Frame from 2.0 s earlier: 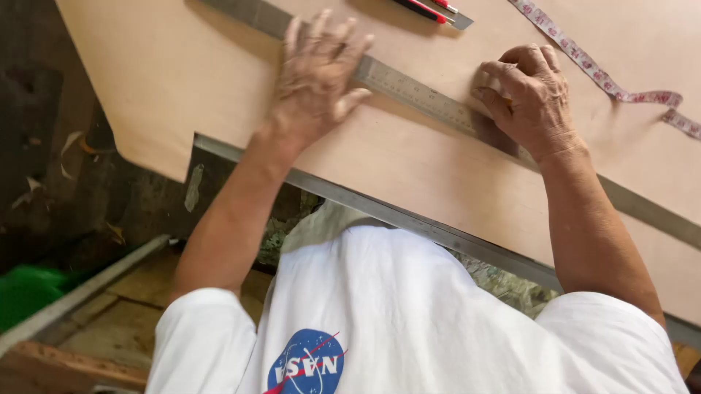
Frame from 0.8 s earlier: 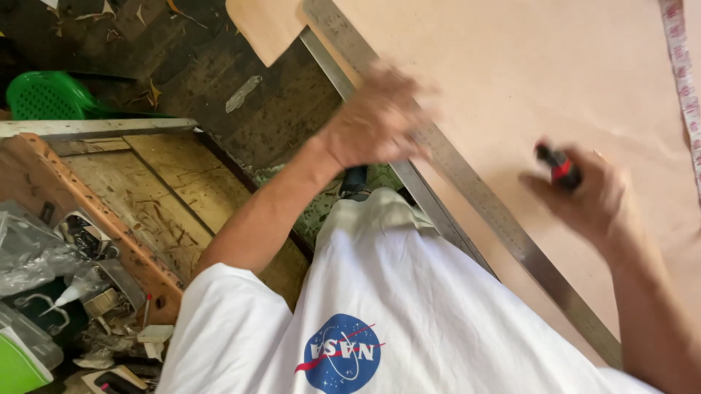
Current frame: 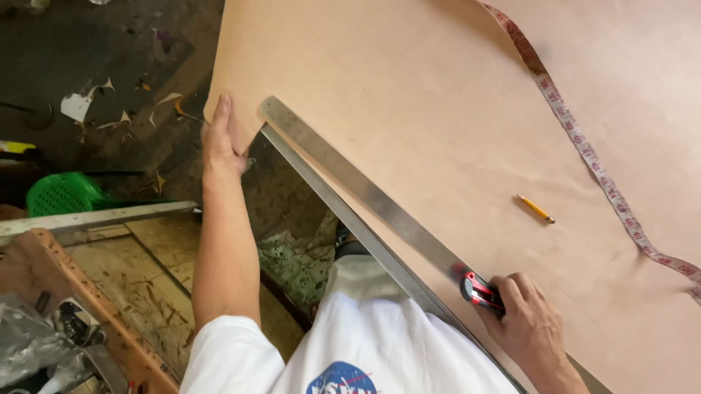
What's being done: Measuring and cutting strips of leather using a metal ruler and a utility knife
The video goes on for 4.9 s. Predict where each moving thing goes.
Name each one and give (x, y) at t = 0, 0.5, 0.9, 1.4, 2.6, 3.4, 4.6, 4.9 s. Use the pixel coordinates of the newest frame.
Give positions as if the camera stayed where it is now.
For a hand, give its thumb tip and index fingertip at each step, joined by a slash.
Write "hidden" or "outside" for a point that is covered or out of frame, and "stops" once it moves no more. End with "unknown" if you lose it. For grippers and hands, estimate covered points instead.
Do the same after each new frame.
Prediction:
long steel ruler: (438, 257) (439, 239) (427, 254) (420, 259) (427, 259) (429, 258) (437, 269) (441, 272)
red and black utility knife: (484, 293) (484, 286) (479, 300) (487, 315) (499, 332) (495, 329) stops
large tan leather sheet: (482, 148) (464, 154) (468, 201) (527, 235) stops
left hand: (227, 96)/(225, 93) (230, 72)/(214, 67) (244, 94)/(186, 85) (300, 138)/(264, 122) (325, 118)/(282, 96) (326, 120)/(291, 97) unknown
right hand: (478, 301)/(493, 288) (481, 290)/(491, 274) (472, 308)/(492, 298) (480, 323)/(500, 310) (497, 332)/(501, 321) (499, 327)/(497, 319) (492, 322)/(496, 314) (495, 323)/(496, 311)

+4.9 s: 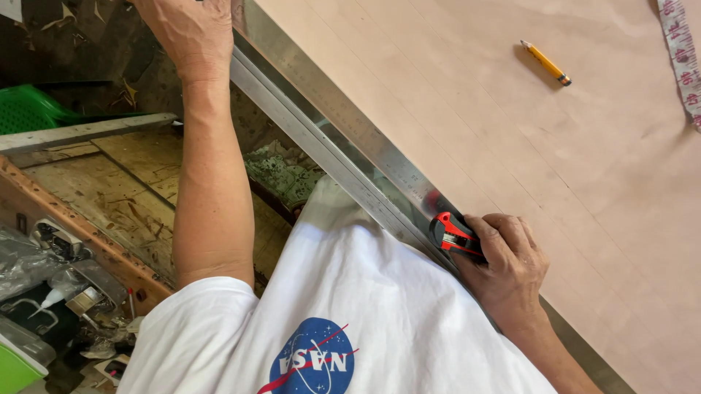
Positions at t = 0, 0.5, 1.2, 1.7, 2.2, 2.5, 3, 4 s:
long steel ruler: (405, 175) (405, 176) (400, 174) (408, 177) (377, 147) (368, 134) (369, 136) (371, 143)
red and black utility knife: (459, 238) (456, 240) (454, 235) (511, 114) outside outside outside hidden
right hand: (465, 232)/(467, 219) (455, 230)/(465, 221) (456, 231)/(460, 222) (516, 132)/(522, 96) outside outside outside outside

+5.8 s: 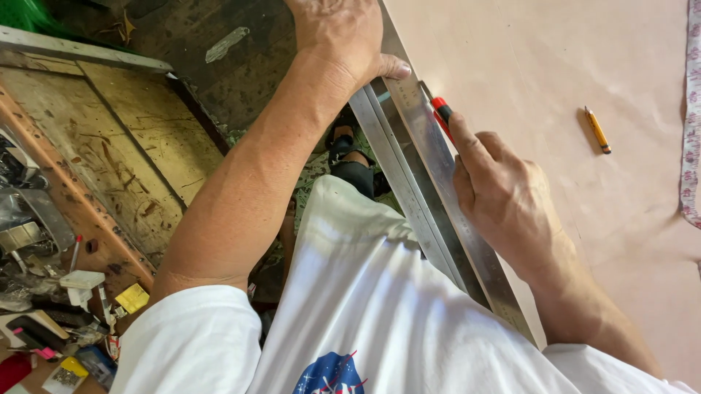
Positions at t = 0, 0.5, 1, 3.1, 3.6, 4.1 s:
red and black utility knife: (449, 123) (464, 149) (492, 191) outside (442, 106) (480, 178)
right hand: (463, 157)/(453, 112) (478, 190)/(473, 147) (510, 224)/(499, 176) (412, 36)/outside (460, 149)/(452, 104) (493, 223)/(488, 172)

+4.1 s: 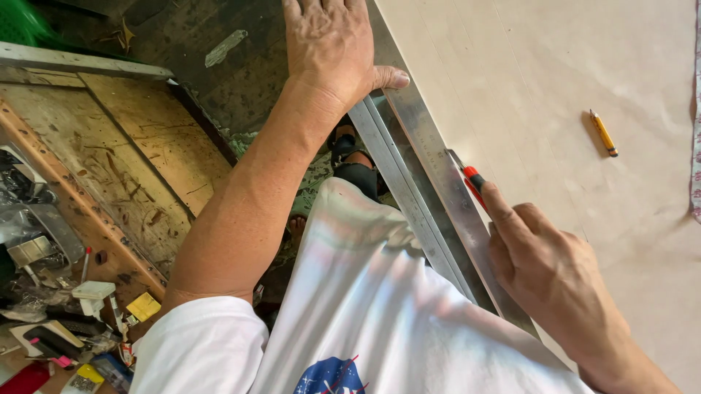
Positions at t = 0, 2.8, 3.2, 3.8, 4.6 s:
long steel ruler: (451, 195) hidden (452, 190) (448, 183) (461, 183)
red and black utility knife: (480, 188) (458, 155) (466, 175) (493, 254) (500, 282)
right hand: (494, 232)/(487, 182) (477, 194)/(467, 152) (488, 215)/(476, 171) (473, 265)/(503, 254) (501, 260)/(525, 277)

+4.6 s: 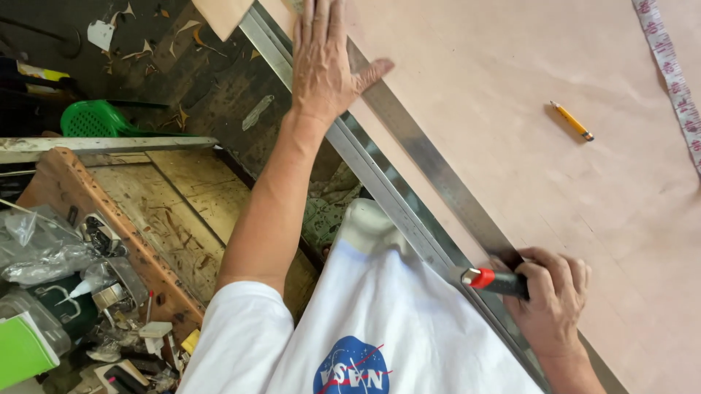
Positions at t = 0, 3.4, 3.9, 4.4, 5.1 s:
long steel ruler: (451, 192) (490, 272) (481, 257) stops
red and black utility knife: (497, 282) hidden (535, 365) (522, 354) (513, 338)
red and white measuring tape: (673, 77) hidden outside hidden hidden
right hand: (494, 260)/(522, 274) outside (537, 335)/(555, 358) (523, 323)/(543, 342) (520, 308)/(539, 328)

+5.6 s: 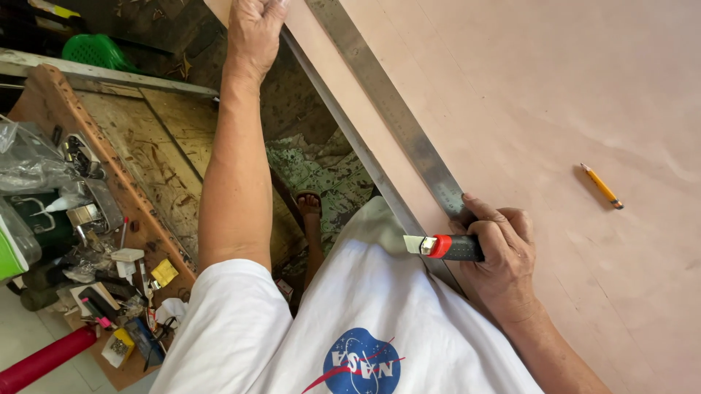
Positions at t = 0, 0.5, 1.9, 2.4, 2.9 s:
long steel ruler: (438, 181) (437, 180) (457, 222) stops
red and black utility knife: (451, 247) (449, 246) (489, 311) stops
right hand: (458, 218)/(474, 239) (457, 217)/(474, 237) (500, 277)/(515, 300) stops

